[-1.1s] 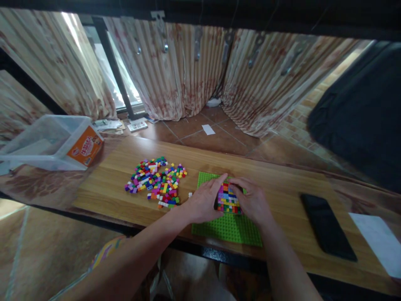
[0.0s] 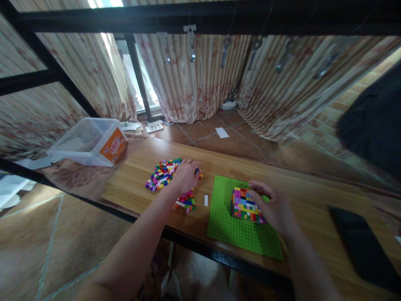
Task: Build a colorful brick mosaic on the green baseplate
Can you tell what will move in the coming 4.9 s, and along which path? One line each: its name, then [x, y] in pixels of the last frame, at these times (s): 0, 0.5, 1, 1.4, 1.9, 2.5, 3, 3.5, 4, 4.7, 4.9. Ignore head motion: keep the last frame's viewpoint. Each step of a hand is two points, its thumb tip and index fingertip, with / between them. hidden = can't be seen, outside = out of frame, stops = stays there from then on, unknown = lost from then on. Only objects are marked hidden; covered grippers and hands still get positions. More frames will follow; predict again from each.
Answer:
left hand: [199, 174]/[203, 166] [197, 178]/[201, 180] [222, 178]/[224, 179] [243, 189]/[247, 190] [244, 190]/[251, 182] [241, 189]/[248, 180] [243, 188]/[249, 180] [244, 188]/[250, 181] [243, 188]/[252, 179] [242, 189]/[251, 179] [230, 183]/[235, 170]
right hand: [249, 192]/[247, 185] [251, 191]/[248, 188] [257, 188]/[251, 185] [262, 186]/[256, 183] [251, 188]/[245, 185] [248, 188]/[242, 186] stops

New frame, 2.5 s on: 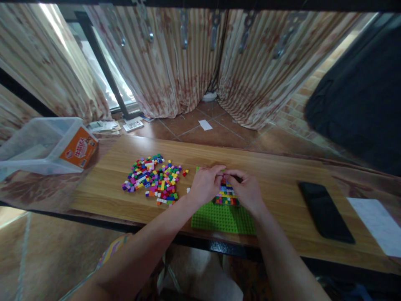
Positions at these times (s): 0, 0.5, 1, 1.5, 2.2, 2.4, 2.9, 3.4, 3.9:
left hand: [221, 177]/[227, 168] [222, 176]/[227, 168] [223, 177]/[229, 169] [222, 177]/[230, 167] [222, 178]/[229, 167] [210, 173]/[214, 160] [185, 173]/[188, 174] [214, 175]/[218, 176] [217, 176]/[225, 167]
right hand: [227, 176]/[222, 175] [226, 176]/[223, 175] [228, 175]/[224, 174] [226, 176]/[222, 175] [225, 176]/[223, 175] [225, 176]/[224, 175] [232, 174]/[230, 173] stops

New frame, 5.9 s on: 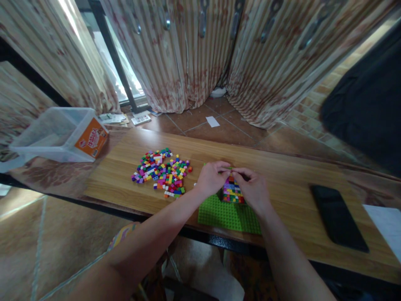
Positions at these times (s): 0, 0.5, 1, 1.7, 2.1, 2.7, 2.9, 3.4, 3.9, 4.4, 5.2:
left hand: [229, 174]/[233, 168] [212, 168]/[215, 162] [189, 168]/[190, 168] [226, 171]/[224, 169] [232, 173]/[228, 169] [224, 175]/[228, 175] stops
right hand: [234, 173]/[229, 172] [234, 173]/[231, 174] [235, 173]/[231, 175] [236, 173]/[232, 170] [231, 176]/[227, 174] [247, 174]/[240, 172] [244, 176]/[237, 168] [244, 177]/[237, 166] [241, 177]/[237, 165] [240, 176]/[239, 165] [242, 174]/[241, 166]

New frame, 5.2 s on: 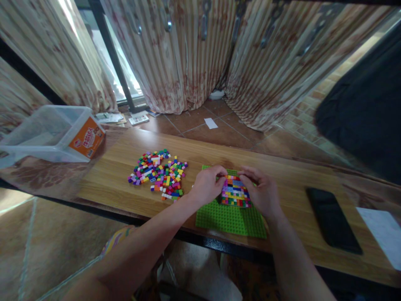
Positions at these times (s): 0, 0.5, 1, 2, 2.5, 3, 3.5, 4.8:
left hand: [224, 179]/[228, 179] [225, 179]/[228, 179] [224, 179]/[228, 179] [225, 178]/[228, 179] [225, 178]/[228, 178] [225, 175]/[228, 178] [226, 175]/[229, 179] [179, 166]/[184, 167]
right hand: [240, 177]/[239, 168] [237, 178]/[233, 177] [237, 177]/[232, 177] [237, 176]/[231, 176] [236, 176]/[231, 177] [237, 176]/[231, 176] [237, 176]/[231, 177] [222, 192]/[230, 172]

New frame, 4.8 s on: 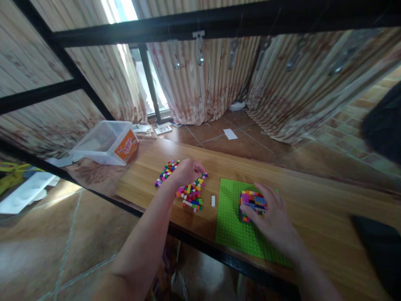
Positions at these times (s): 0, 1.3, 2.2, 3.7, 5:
left hand: [201, 175]/[205, 176] [204, 181]/[206, 182] [232, 179]/[237, 178] [242, 184]/[249, 174] [204, 184]/[207, 186]
right hand: [243, 205]/[253, 185] [241, 196]/[249, 182] [248, 194]/[253, 182] [246, 193]/[246, 184] [259, 191]/[257, 187]

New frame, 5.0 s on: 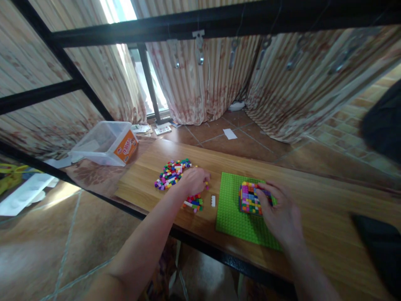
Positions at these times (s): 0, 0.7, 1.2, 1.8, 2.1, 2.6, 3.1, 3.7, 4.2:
left hand: [203, 184]/[207, 186] [243, 194]/[249, 195] [250, 198]/[258, 188] [244, 191]/[251, 185] [236, 189]/[242, 181] [239, 193]/[245, 182] [238, 194]/[246, 184] [197, 170]/[201, 169] [207, 176]/[211, 180]
right hand: [259, 191]/[257, 186] [248, 197]/[242, 193] [254, 197]/[247, 192] [272, 189]/[267, 188] [264, 185]/[261, 186] [260, 185]/[258, 186] [259, 187]/[257, 187] [276, 186]/[273, 184] [273, 189]/[269, 187]

